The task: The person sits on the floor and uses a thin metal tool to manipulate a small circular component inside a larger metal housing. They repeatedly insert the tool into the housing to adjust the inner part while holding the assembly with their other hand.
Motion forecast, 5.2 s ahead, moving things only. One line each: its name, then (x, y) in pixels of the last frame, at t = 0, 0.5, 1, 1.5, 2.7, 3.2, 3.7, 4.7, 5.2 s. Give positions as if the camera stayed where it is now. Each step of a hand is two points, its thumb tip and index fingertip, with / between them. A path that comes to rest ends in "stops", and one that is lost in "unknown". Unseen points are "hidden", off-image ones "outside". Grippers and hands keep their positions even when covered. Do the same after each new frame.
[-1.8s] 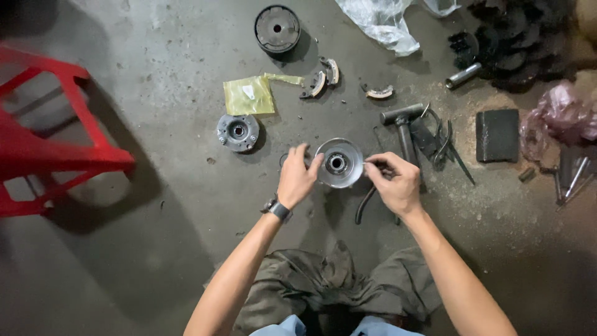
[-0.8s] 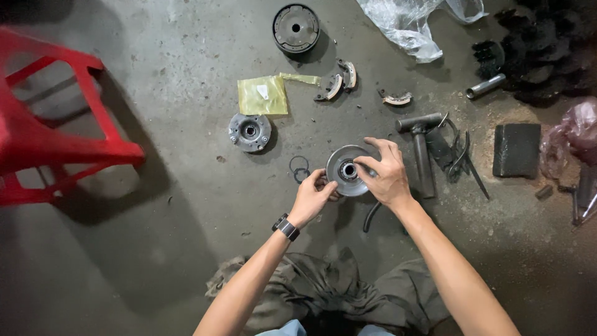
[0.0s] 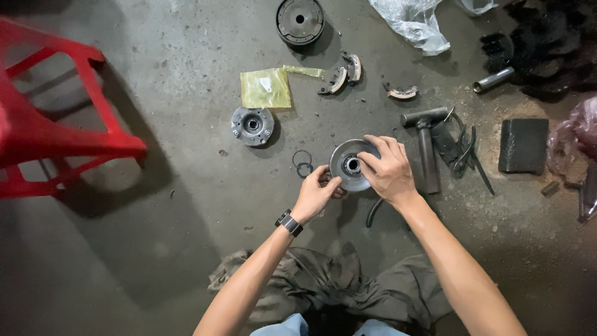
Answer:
left hand: (338, 178)/(337, 168) (339, 178)/(338, 169) (338, 177)/(337, 172) (328, 171)/(328, 165) (308, 168)/(305, 165) (336, 162)/(332, 153) (323, 170)/(322, 168) (334, 177)/(334, 172) (327, 170)/(328, 167)
right hand: (360, 163)/(360, 154) (366, 159)/(364, 149) (369, 166)/(361, 156) (380, 159)/(371, 149) (360, 166)/(357, 156) (354, 169)/(352, 162) (370, 160)/(371, 153) (360, 164)/(360, 157) (372, 161)/(369, 152)

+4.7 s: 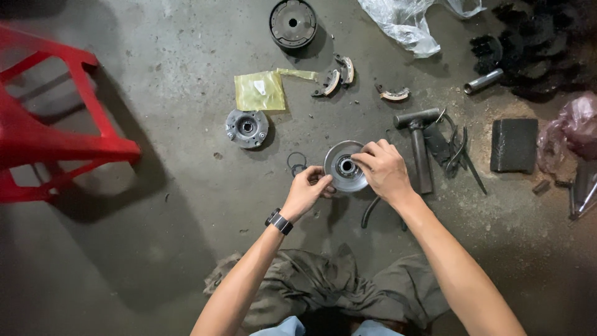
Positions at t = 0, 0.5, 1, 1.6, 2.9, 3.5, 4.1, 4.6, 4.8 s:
silver metal clutch drum housing: (348, 166) (355, 162) (355, 162) (355, 162) (355, 162) (343, 160) (337, 159) stops
left hand: (329, 177)/(330, 173) (323, 170)/(324, 167) (309, 182)/(312, 176) (299, 172)/(302, 167) (323, 162)/(317, 157) (328, 171)/(323, 159) (326, 171)/(326, 170) stops
right hand: (355, 163)/(355, 157) (366, 160)/(363, 151) (358, 163)/(359, 158) (366, 158)/(367, 153) (355, 177)/(352, 171) (371, 158)/(369, 155) (350, 151)/(350, 144) (344, 156)/(346, 150) (348, 153)/(345, 148)

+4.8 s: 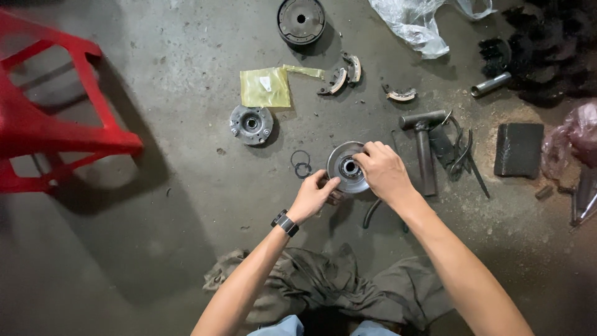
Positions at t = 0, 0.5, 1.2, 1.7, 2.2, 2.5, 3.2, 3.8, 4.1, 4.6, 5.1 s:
silver metal clutch drum housing: (352, 167) (356, 169) (380, 161) (380, 161) (380, 161) (380, 161) (402, 161) (402, 167) (406, 159) (396, 162) (390, 158)
thin metal rod tool: (397, 149) (401, 152) (405, 155) (465, 172) (453, 158) (457, 156) (420, 170) (426, 187) (425, 184) (426, 187) (425, 164)
left hand: (337, 179)/(336, 182) (336, 179)/(337, 183) (311, 170)/(318, 173) (285, 166)/(282, 168) (322, 170)/(324, 164) (334, 165)/(334, 163) (366, 165)/(371, 163) (372, 166)/(376, 164) (381, 156)/(384, 154) (368, 150)/(372, 147) (355, 164)/(358, 160)
right hand: (360, 163)/(357, 158) (378, 155)/(376, 148) (416, 176)/(420, 177) (454, 171)/(457, 161) (431, 162)/(429, 154) (441, 157)/(437, 151) (421, 159)/(421, 153) (422, 171)/(421, 167) (423, 170)/(421, 166) (422, 174)/(421, 167) (424, 153)/(422, 146)

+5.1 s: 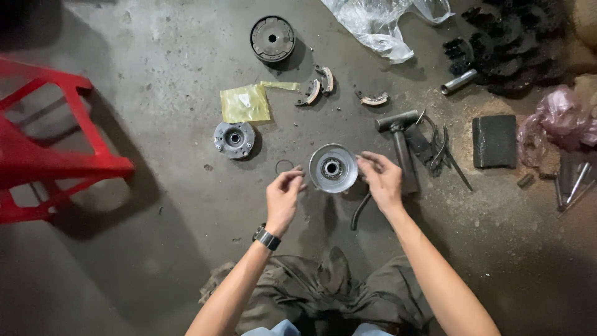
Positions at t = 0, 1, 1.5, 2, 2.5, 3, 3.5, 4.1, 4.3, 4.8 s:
silver metal clutch drum housing: (333, 168) (336, 171) (338, 178) (338, 178) (336, 183) (334, 184) stops
thin metal rod tool: (372, 170) (365, 176) (414, 166) (403, 185) (386, 187) (377, 187) (374, 186) (372, 183) stops
left hand: (297, 176)/(301, 172) (307, 171)/(311, 167) (317, 161)/(315, 154) (329, 176)/(330, 168) (327, 180)/(330, 171) (329, 182)/(330, 174) (328, 177)/(323, 162) stops
right hand: (362, 161)/(363, 153) (357, 175)/(360, 164) (410, 166)/(404, 157) (382, 182)/(382, 178) (369, 183)/(364, 178) (360, 184)/(358, 178) (359, 182)/(357, 177) (357, 180)/(355, 176) stops

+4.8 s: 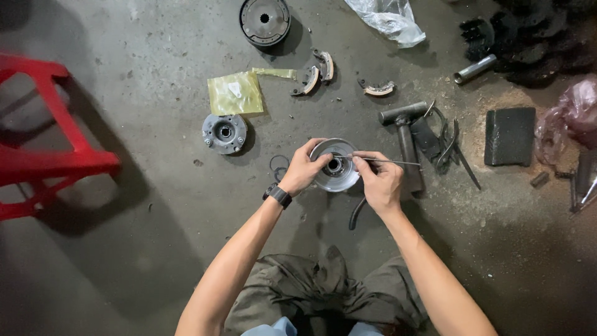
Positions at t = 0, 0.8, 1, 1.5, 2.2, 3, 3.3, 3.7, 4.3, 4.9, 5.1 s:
thin metal rod tool: (377, 160) (378, 156) (378, 156) (378, 156) (379, 154) (384, 157) (382, 159) (404, 161) (370, 164) (392, 156) (391, 162)
left hand: (330, 156)/(329, 141) (327, 157)/(329, 141) (327, 159)/(329, 142) (327, 159)/(329, 144) (328, 157)/(327, 147) (320, 158)/(318, 139) (330, 165)/(334, 153) (312, 150)/(312, 144) (305, 158)/(306, 155) (316, 163)/(316, 153) (316, 162)/(316, 153)
right hand: (357, 158)/(355, 153) (359, 154)/(356, 152) (359, 154)/(356, 152) (356, 155)/(355, 152) (357, 152)/(356, 151) (362, 154)/(360, 153) (361, 156)/(359, 154) (393, 151)/(388, 145) (357, 158)/(357, 145) (382, 153)/(381, 139) (386, 156)/(382, 148)

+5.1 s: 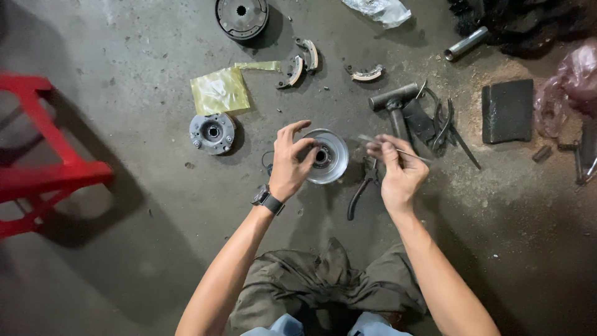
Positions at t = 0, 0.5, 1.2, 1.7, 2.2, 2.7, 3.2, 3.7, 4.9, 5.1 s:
thin metal rod tool: (394, 149) (384, 162) (365, 168) (370, 162) (372, 155) (374, 149) (377, 148) (378, 147) (385, 144) (387, 145)
left hand: (316, 152)/(315, 142) (315, 153)/(316, 144) (320, 155)/(319, 145) (321, 149)/(306, 128) (324, 149)/(320, 137) (326, 147)/(325, 139) (323, 143)/(327, 139) (323, 142)/(327, 142) (323, 141)/(328, 142) (313, 143)/(321, 144)
right hand: (388, 144)/(384, 135) (366, 158)/(363, 152) (348, 163)/(345, 153) (351, 158)/(347, 150) (354, 153)/(351, 147) (353, 149)/(351, 145) (357, 148)/(355, 145) (357, 146)/(354, 143) (362, 144)/(360, 140) (365, 143)/(364, 137)

